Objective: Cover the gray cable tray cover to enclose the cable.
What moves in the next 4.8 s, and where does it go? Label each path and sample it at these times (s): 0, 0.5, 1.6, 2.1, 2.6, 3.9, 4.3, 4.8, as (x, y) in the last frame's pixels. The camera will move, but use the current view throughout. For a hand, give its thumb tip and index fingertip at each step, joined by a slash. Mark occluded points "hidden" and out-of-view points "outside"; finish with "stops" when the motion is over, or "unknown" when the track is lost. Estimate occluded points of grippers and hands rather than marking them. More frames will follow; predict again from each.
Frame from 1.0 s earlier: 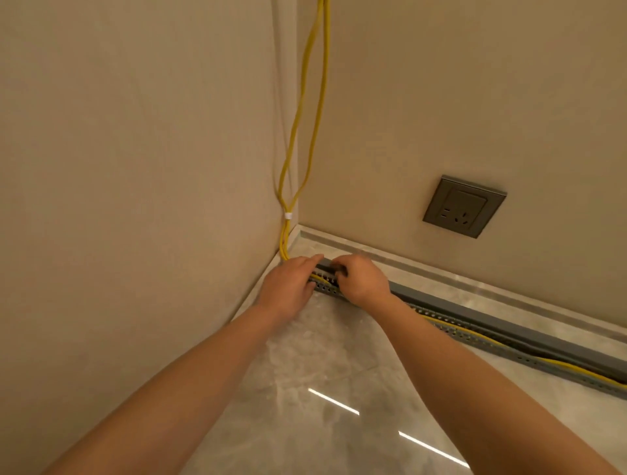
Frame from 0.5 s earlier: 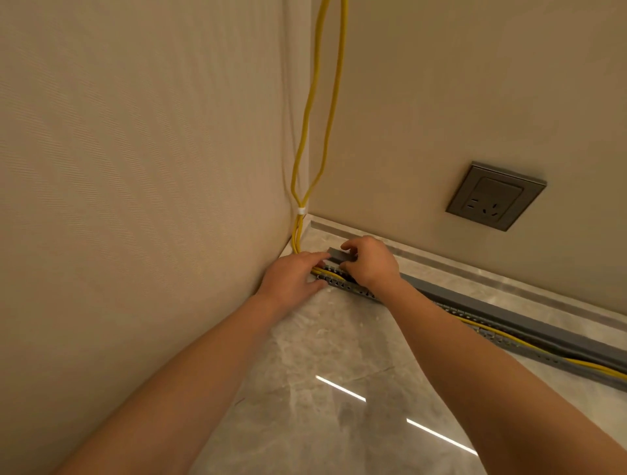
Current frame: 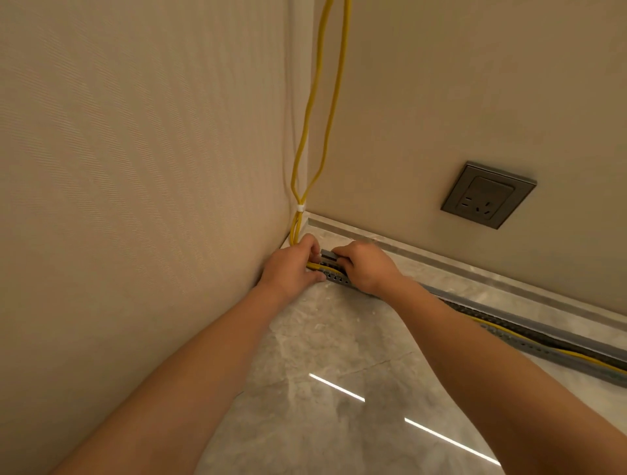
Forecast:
gray cable tray cover: (470, 304) (480, 314) (476, 317) (472, 311) (473, 305) (485, 312) (526, 337) outside
gray slotted cable tray: (476, 326) (482, 329) (473, 329) (470, 325) (473, 317) (481, 326) (525, 350) (601, 377)
left hand: (327, 276)/(315, 256) (328, 275)/(330, 256) (325, 269)/(323, 263) (326, 264)/(330, 257) (334, 267)/(334, 250) (332, 268)/(332, 255) (345, 280)/(346, 257) (455, 326)/(450, 306)
right hand: (342, 258)/(334, 262) (339, 263)/(327, 255) (340, 276)/(336, 260) (339, 268)/(341, 266) (338, 267)/(339, 262) (349, 270)/(351, 266) (380, 291)/(382, 269) (512, 350)/(501, 338)

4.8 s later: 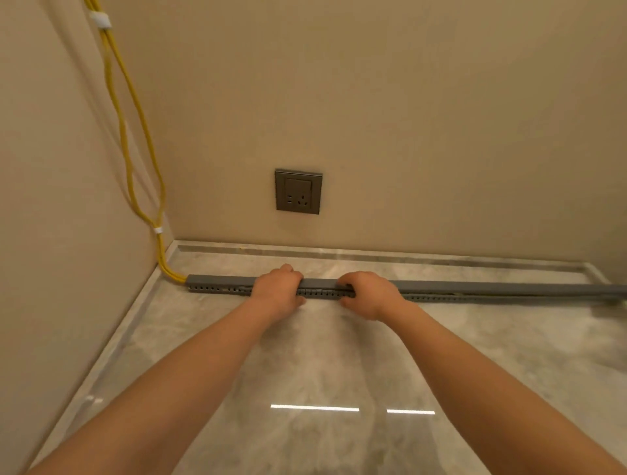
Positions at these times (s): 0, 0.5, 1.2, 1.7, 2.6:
gray cable tray cover: (411, 286) (418, 286) (430, 279) (420, 264) (420, 259)
gray slotted cable tray: (411, 298) (419, 298) (431, 290) (421, 274) (421, 269)
left hand: (305, 295)/(302, 281) (387, 295)/(383, 281) (389, 286)/(387, 276) (383, 271)/(380, 256) (380, 263)/(378, 251)
right hand: (341, 297)/(337, 292) (435, 296)/(428, 291) (480, 283)/(465, 277) (466, 269)/(454, 258) (461, 267)/(455, 256)

